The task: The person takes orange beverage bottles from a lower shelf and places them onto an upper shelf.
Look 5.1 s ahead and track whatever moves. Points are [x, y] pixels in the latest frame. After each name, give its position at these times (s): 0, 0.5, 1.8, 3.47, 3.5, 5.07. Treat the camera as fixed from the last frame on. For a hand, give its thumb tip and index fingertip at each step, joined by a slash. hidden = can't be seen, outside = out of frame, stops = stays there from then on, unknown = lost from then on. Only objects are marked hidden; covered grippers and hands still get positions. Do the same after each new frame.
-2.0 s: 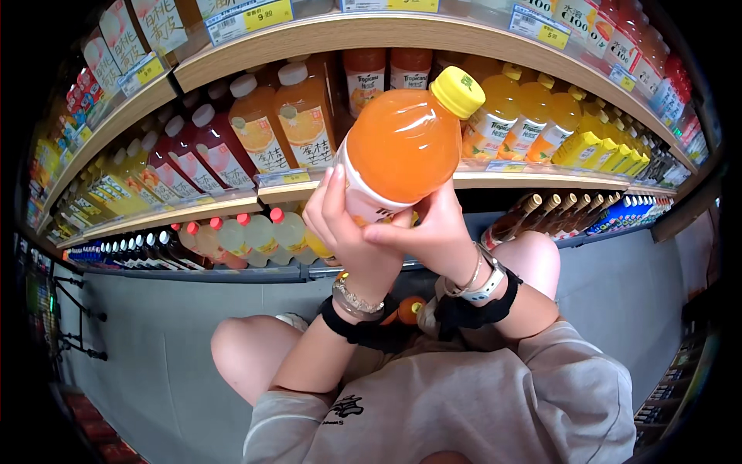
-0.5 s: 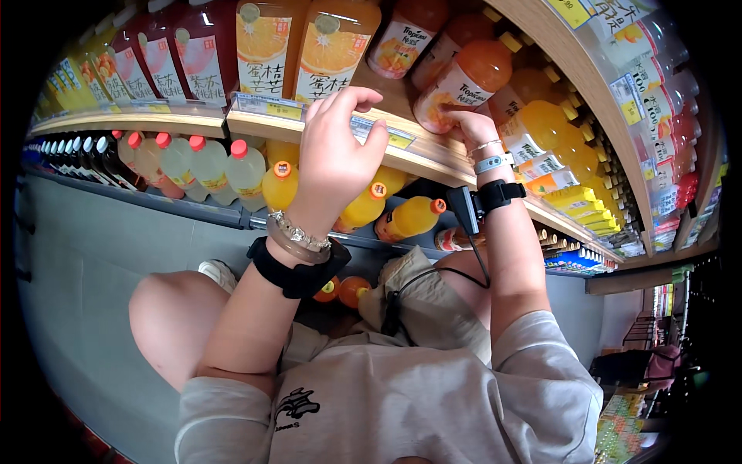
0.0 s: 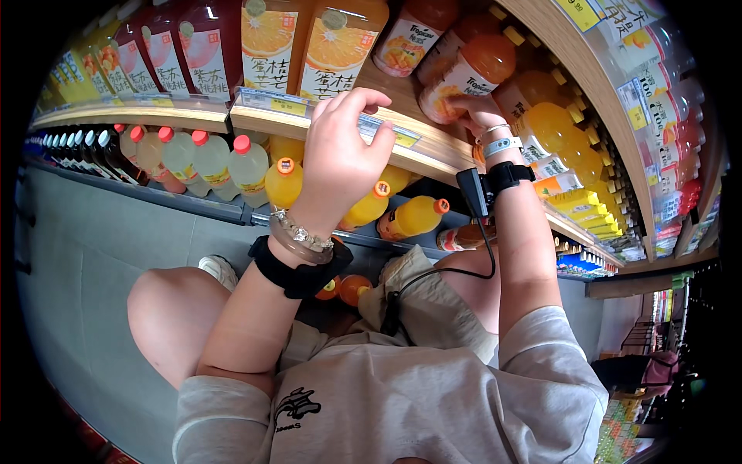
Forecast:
orange Tropicana bottle with yellow cap: [466, 79] [461, 67] [469, 64] stops
orange Tropicana bottle with yellow cap: hidden [341, 245] [330, 250] [419, 313] [423, 304] [433, 46]
left hand: [384, 124]/[382, 103] [384, 129]/[382, 111] [333, 259]/[334, 240] [394, 101]/[389, 43] [394, 99]/[384, 42] [417, 83]/[387, 72]
right hand: [444, 99]/[453, 86] [438, 85]/[446, 76] [466, 118]/[462, 104] [377, 288]/[378, 154] [378, 283]/[380, 151] [402, 78]/[458, 49]

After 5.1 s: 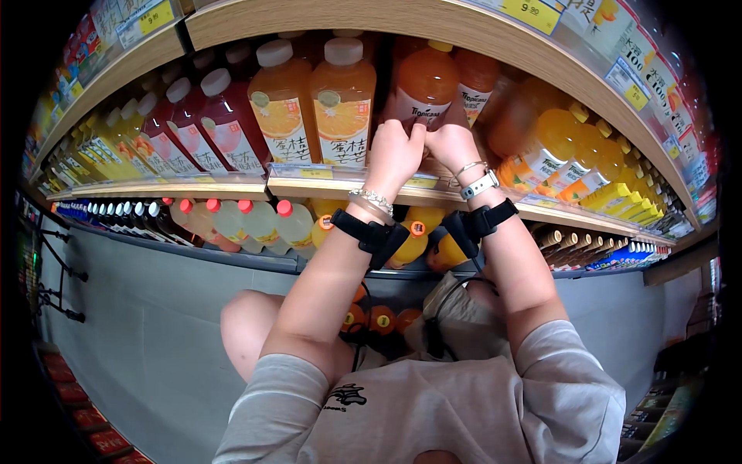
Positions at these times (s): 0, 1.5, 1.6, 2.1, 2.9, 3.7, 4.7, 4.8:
orange Tropicana bottle with yellow cap: [422, 95] [411, 84] stops
orange Tropicana bottle with yellow cap: [408, 321] [408, 321] [408, 321] [407, 322] [461, 259] [479, 245] [458, 194] [446, 179]
left hand: [425, 125]/[397, 119] [404, 158]/[411, 150] [392, 166]/[403, 159] [360, 236]/[359, 234] [428, 296]/[448, 233] [485, 271]/[427, 192] [485, 249]/[418, 171] [478, 229]/[405, 161]
right hand: [411, 123]/[454, 80] [434, 128]/[440, 128] [425, 207]/[428, 208] [408, 323]/[408, 317] [502, 250]/[497, 228] [545, 158]/[505, 140] [462, 249]/[509, 173] [435, 251]/[487, 175]

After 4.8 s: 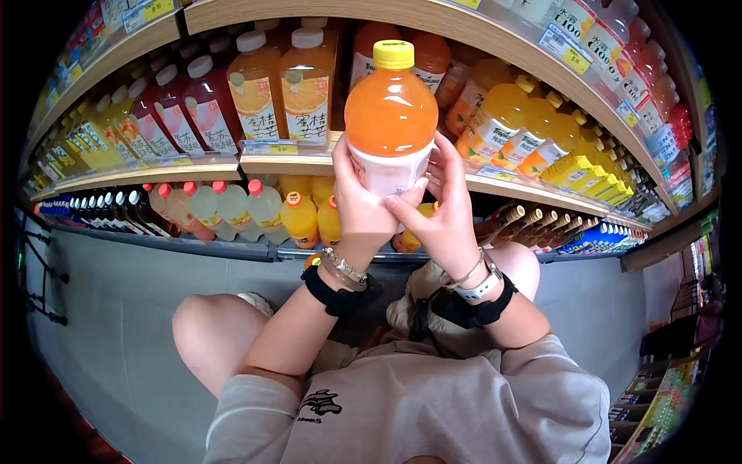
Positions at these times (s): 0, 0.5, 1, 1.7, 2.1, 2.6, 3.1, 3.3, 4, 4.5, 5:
orange Tropicana bottle with yellow cap: [391, 133] [444, 108] [418, 101] [410, 98] [413, 98] [412, 92] [411, 84] [411, 81] [415, 115] stops
orange Tropicana bottle with yellow cap: [349, 299] [349, 299] [349, 299] [349, 299] [349, 299] [349, 299] [349, 299] [349, 299] [349, 299] [352, 299] [411, 249]
left hand: [426, 182]/[359, 127] [433, 165]/[404, 104] [380, 139]/[376, 119] [378, 153]/[376, 137] [378, 155]/[376, 140] [378, 158]/[374, 143] [376, 158]/[374, 143] [376, 158]/[374, 143] [366, 263]/[366, 259] [355, 300]/[355, 292] [406, 234]/[401, 224]
right hand: [385, 200]/[431, 133] [422, 151]/[448, 106] [423, 130]/[437, 95] [401, 131]/[450, 106] [407, 124]/[448, 107] [407, 119]/[433, 104] [401, 104]/[433, 90] [399, 101]/[437, 85] [431, 121]/[447, 108] [439, 151]/[440, 135] [419, 260]/[386, 205]

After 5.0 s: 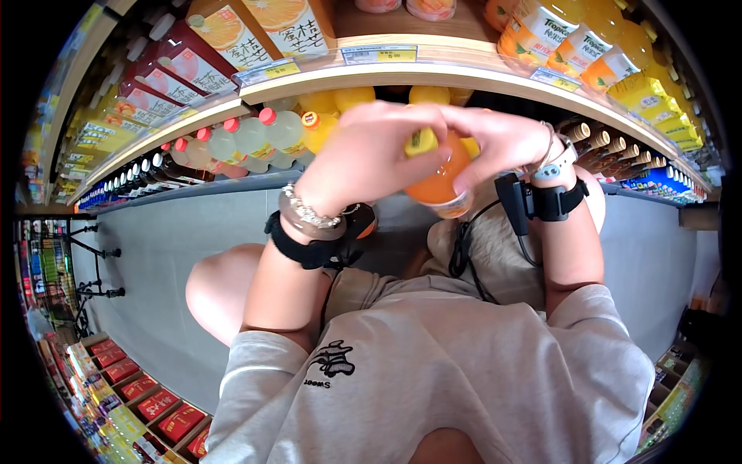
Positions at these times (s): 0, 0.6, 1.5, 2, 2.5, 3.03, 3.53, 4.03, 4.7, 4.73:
orange Tropicana bottle with yellow cap: [439, 174] [366, 119] [453, 148] [438, 116] [396, 87] outside outside outside outside outside
left hand: [435, 153]/[428, 140] [321, 25]/[307, 9] [455, 295]/[447, 10] [467, 248]/outside [448, 158]/[373, 4] [351, 40]/[354, 33] [360, 54]/[368, 39] [393, 121]/[391, 101] [360, 195]/[343, 179] [356, 193]/[344, 179]
right hand: [453, 186]/[408, 116] [383, 180]/[392, 77] [490, 162]/[415, 82] [471, 109]/[429, 61] [397, 183]/[416, 54] [442, 7]/outside [432, 10]/outside [440, 15]/outside outside [511, 0]/outside

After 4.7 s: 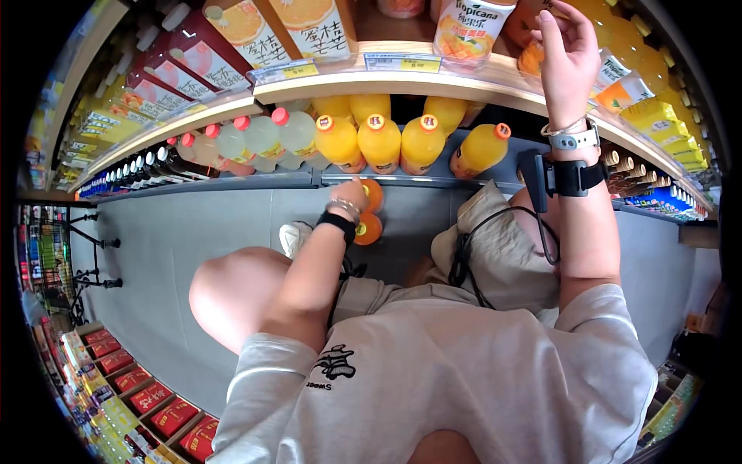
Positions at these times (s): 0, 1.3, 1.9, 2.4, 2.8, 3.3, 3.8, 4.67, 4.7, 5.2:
orange Tropicana bottle with yellow cap: [368, 195] [376, 139] [367, 76] [332, 56] outside outside outside outside outside outside
left hand: [365, 199]/[352, 183] [323, 101]/[281, 26] [451, 143]/[319, 26] [370, 83]/outside [423, 44]/outside [411, 12]/outside [400, 4]/[366, 9] outside outside outside
right hand: [540, 19]/[550, 7] [381, 210]/[382, 82] [362, 121]/[433, 43] [354, 128]/[384, 15] [374, 36]/outside [383, 25]/outside [383, 70]/[401, 31] [386, 41]/[396, 31] stops

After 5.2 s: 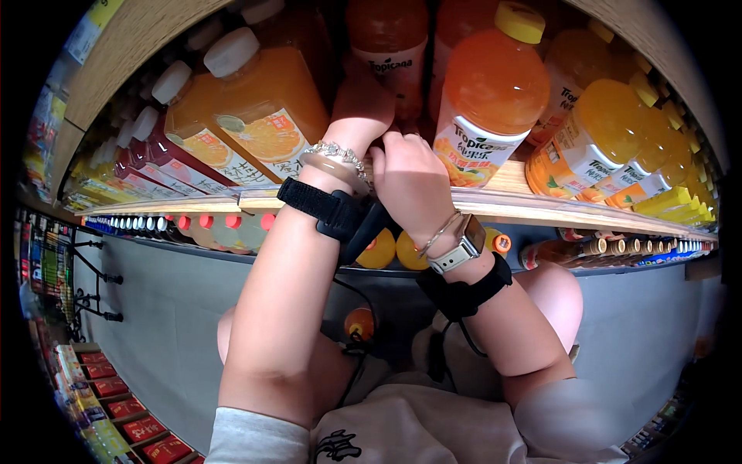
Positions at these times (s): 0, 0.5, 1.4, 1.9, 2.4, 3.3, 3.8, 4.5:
orange Tropicana bottle with yellow cap: [359, 325] [359, 325] [363, 321] [336, 312] [374, 331] [321, 331] [352, 166] [388, 95]
left hand: [400, 72]/[355, 58] [400, 166]/[381, 139] [277, 266]/[272, 234] [360, 340]/[339, 254] [387, 389]/[360, 284] [345, 386]/[313, 256] [253, 267]/[253, 212] [261, 270]/[272, 235]
right hand: [376, 149]/[386, 147] [388, 225]/[386, 211] [362, 323]/[362, 307] [334, 314]/[335, 283] [356, 356]/[326, 215] [327, 422]/[324, 244] [339, 189]/[426, 48] [363, 73]/[425, 81]

